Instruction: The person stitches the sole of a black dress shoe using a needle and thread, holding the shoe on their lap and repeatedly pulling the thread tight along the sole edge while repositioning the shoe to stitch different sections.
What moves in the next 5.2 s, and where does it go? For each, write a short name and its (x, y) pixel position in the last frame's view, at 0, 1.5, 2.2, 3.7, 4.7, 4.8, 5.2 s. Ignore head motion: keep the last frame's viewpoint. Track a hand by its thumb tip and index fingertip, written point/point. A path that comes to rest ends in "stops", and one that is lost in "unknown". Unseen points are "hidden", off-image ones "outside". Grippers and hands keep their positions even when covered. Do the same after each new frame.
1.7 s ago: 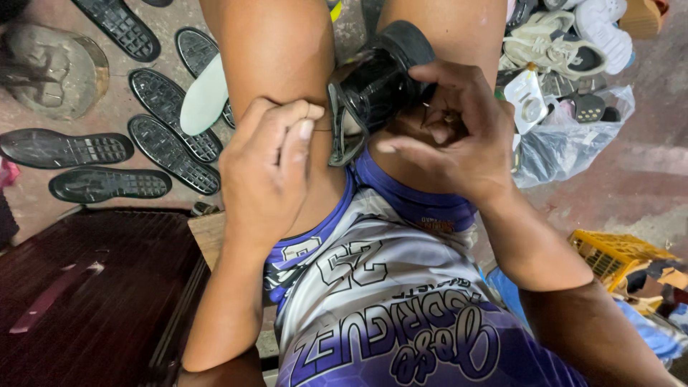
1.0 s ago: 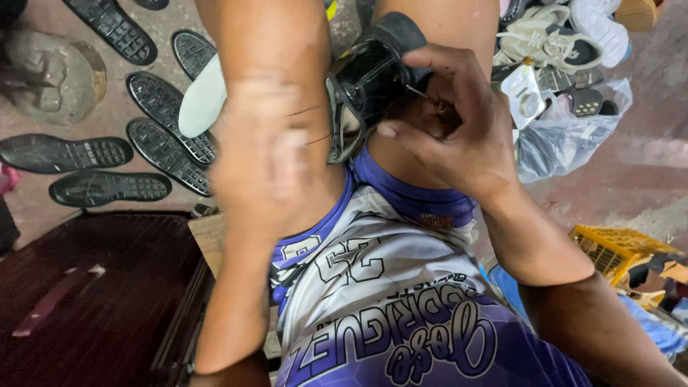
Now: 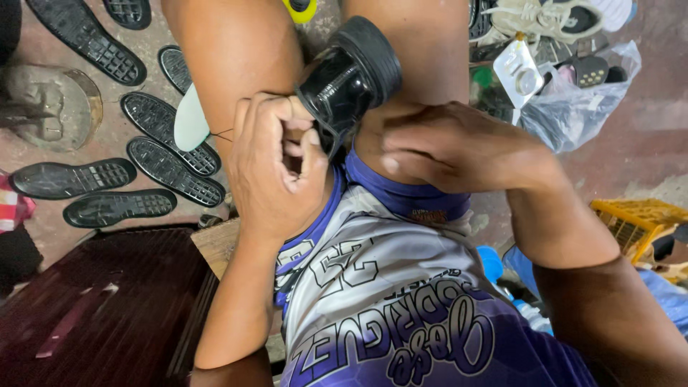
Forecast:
black dress shoe: (346, 81) (340, 83) (352, 49) (349, 51) (344, 39) (338, 35) (349, 76)
stitching awl with yellowish handle: hidden (438, 10) (483, 104) (420, 81) (399, 75) (417, 79) (475, 77)
black thread: (220, 134) (299, 110) (195, 132) (212, 126) (214, 120) (202, 122) (225, 121)
left hand: (311, 135)/(302, 124) (319, 124)/(288, 151) (340, 66)/(324, 90) (349, 85)/(335, 103) (356, 95)/(349, 82) (320, 93)/(315, 94) (192, 116)/(206, 120)
right hand: (393, 158)/(408, 149) (419, 16)/(421, 65) (447, 94)/(439, 72) (438, 87)/(423, 74) (415, 81)/(430, 69) (428, 84)/(435, 69) (446, 79)/(453, 77)

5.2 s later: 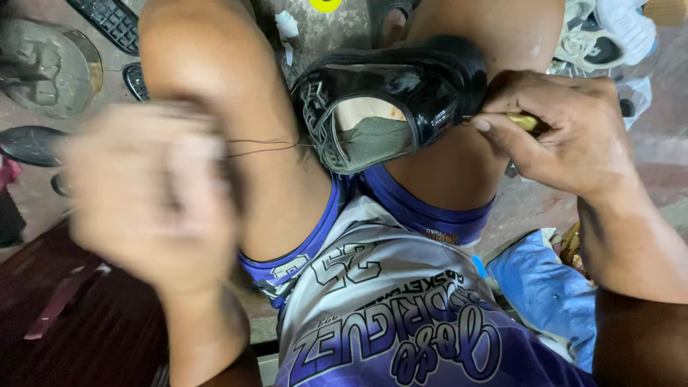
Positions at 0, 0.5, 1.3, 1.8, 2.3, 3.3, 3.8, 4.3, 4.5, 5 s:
black dress shoe: (385, 99) (396, 99) (385, 93) (389, 94) (391, 96) (422, 86) (403, 99) (411, 100) (410, 101) (383, 99)
stitching awl with yellowish handle: (514, 121) (504, 125) (447, 121) (444, 122) (547, 92) (525, 157) (486, 153) (455, 150) (445, 149) (465, 134)
black thread: (263, 145) (241, 120) (255, 132) (255, 127) (482, 105) (467, 148) (440, 153) (452, 151) (425, 150) (254, 119)
left hand: (231, 139)/(243, 143) (316, 159)/(321, 164) (380, 128)/(382, 134) (373, 133)/(353, 153) (342, 139)/(346, 125) (419, 157)/(447, 78) (452, 170)/(451, 64) (456, 170)/(462, 40) (451, 171)/(467, 55) (341, 138)/(337, 114)
right hand: (484, 118)/(491, 117) (472, 125)/(486, 116) (463, 130)/(471, 127) (470, 131)/(485, 131) (518, 113)/(584, 115) (469, 164)/(485, 153) unknown

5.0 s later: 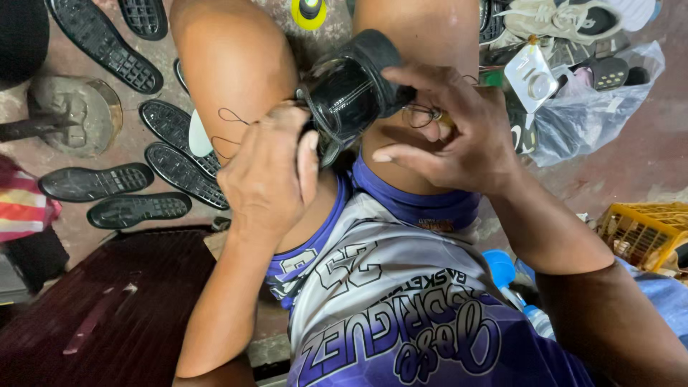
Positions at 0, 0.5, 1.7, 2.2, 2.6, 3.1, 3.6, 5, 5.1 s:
black dress shoe: (349, 91) (340, 90) (348, 93) (348, 93) (348, 93) (350, 82) (334, 51) stops
stitching awl with yellowish handle: (432, 113) (420, 110) (481, 112) (372, 138) (419, 115) (488, 82) (480, 120) (402, 88) (402, 94)
black thread: (231, 124) (267, 140) (309, 129) (217, 102) (208, 91) (237, 112) (479, 56) stops
left hand: (314, 133)/(304, 109) (187, 161)/(174, 205) (288, 155)/(288, 139) (320, 147)/(283, 179) (306, 151)/(266, 184) (338, 103)/(327, 113) (355, 89)/(317, 111) (362, 88)/(322, 113) (363, 95)/(336, 112)
right hand: (385, 159)/(403, 80) (361, 135)/(375, 71) (431, 114)/(444, 118) (336, 123)/(378, 131) (366, 88)/(384, 100) (509, 31)/(469, 50) (455, 113)/(443, 93) (422, 100)/(415, 90) (425, 104)/(413, 91)

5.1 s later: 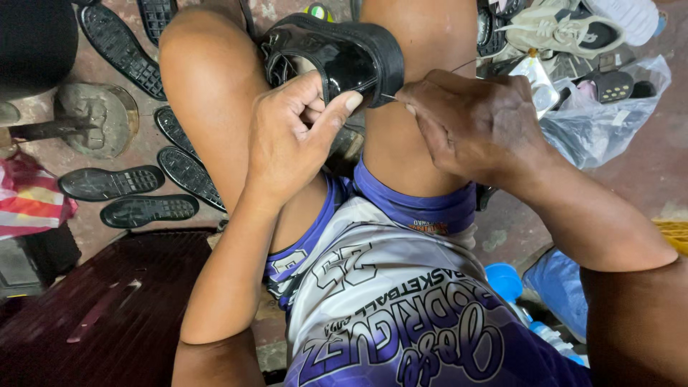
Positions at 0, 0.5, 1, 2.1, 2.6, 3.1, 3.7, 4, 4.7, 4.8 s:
black dress shoe: (335, 59) (343, 61) (336, 58) (364, 71) (367, 75) (358, 79) (342, 86) (342, 89) (354, 77) (354, 79)
stitching awl with yellowish handle: (392, 98) (391, 96) (380, 91) (488, 103) (488, 107) (451, 107) (393, 109) (393, 113) (412, 105) (415, 107)
left hand: (355, 99)/(329, 115) (352, 100)/(347, 102) (347, 93)/(318, 111) (345, 136)/(350, 102) (372, 138)/(371, 132) (340, 106)/(341, 120) (350, 118)/(357, 121) (337, 132)/(325, 148) (347, 125)/(325, 137) (350, 124)/(329, 138)
right hand: (415, 108)/(402, 95) (413, 102)/(409, 96) (391, 95)/(404, 95) (458, 99)/(471, 100) (457, 99)/(472, 106) (426, 102)/(438, 97) (397, 124)/(406, 110) (408, 114)/(412, 109) (403, 120)/(435, 94) (402, 123)/(436, 90)

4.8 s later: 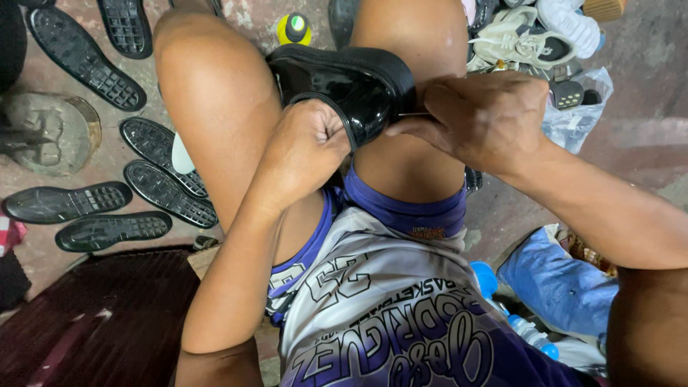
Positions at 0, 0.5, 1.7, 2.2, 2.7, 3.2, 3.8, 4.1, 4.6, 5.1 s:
black dress shoe: (347, 88) (354, 89) (344, 78) (339, 87) (338, 85) (352, 84) (341, 95) (344, 92) (370, 98) (367, 100)
stitching awl with yellowish handle: (411, 115) (406, 115) (421, 128) (462, 142) (532, 36) (493, 73) (444, 118) (425, 115) (450, 139) (462, 130)
black thread: (458, 79) (464, 78) (417, 111) (404, 135) (402, 123) (417, 112) (403, 115) (401, 105) hidden hidden
left hand: (345, 133)/(325, 147) (338, 133)/(327, 142) (406, 128)/(409, 113) (376, 146)/(376, 80) (407, 161)/(380, 69) (415, 160)/(380, 45) (284, 134)/(291, 113) (348, 125)/(350, 121) (392, 147)/(390, 131) (314, 145)/(317, 133)
right hand: (398, 130)/(431, 99) (425, 145)/(436, 119) (423, 139)/(441, 127) (413, 147)/(424, 136) (515, 60)/(517, 48) unknown

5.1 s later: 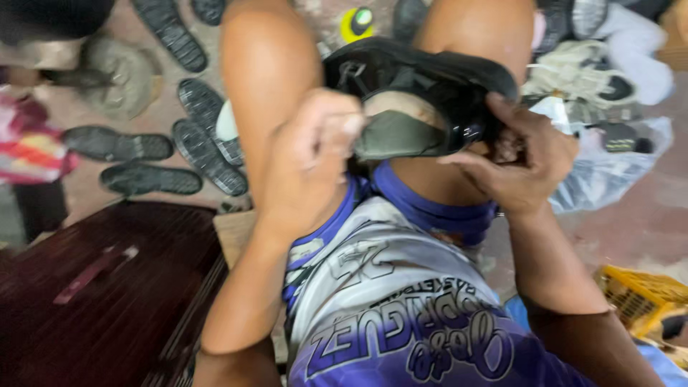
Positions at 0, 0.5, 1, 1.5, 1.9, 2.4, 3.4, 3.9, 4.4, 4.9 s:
black dress shoe: (417, 99) (413, 88) (405, 94) (396, 99) (396, 96) (404, 101) (404, 114) (387, 118) (383, 125) (420, 102)
stitching awl with yellowish handle: (505, 145) (510, 132) (488, 150) (486, 152) (484, 154) (481, 156) (479, 150) (509, 115) (524, 107) (519, 85)
black thread: hidden hidden hidden (284, 142) (357, 139) (465, 134) (465, 137) (462, 123) (456, 122) hidden
left hand: (362, 129)/(366, 119) (401, 156)/(404, 148) (392, 152)/(373, 143) (222, 131)/(216, 135) (391, 132)/(389, 127) (405, 137)/(411, 128) (391, 142)/(392, 141) (383, 147)/(364, 159) (373, 158)/(367, 165) (422, 202)/(425, 196)
right hand: (443, 161)/(503, 103) (443, 140)/(504, 83) (423, 164)/(474, 100) (406, 167)/(447, 104) (394, 164)/(436, 107) (433, 186)/(497, 84) (448, 156)/(476, 143) (495, 130)/(488, 149) (500, 115)/(491, 139) (592, 155)/(501, 113)

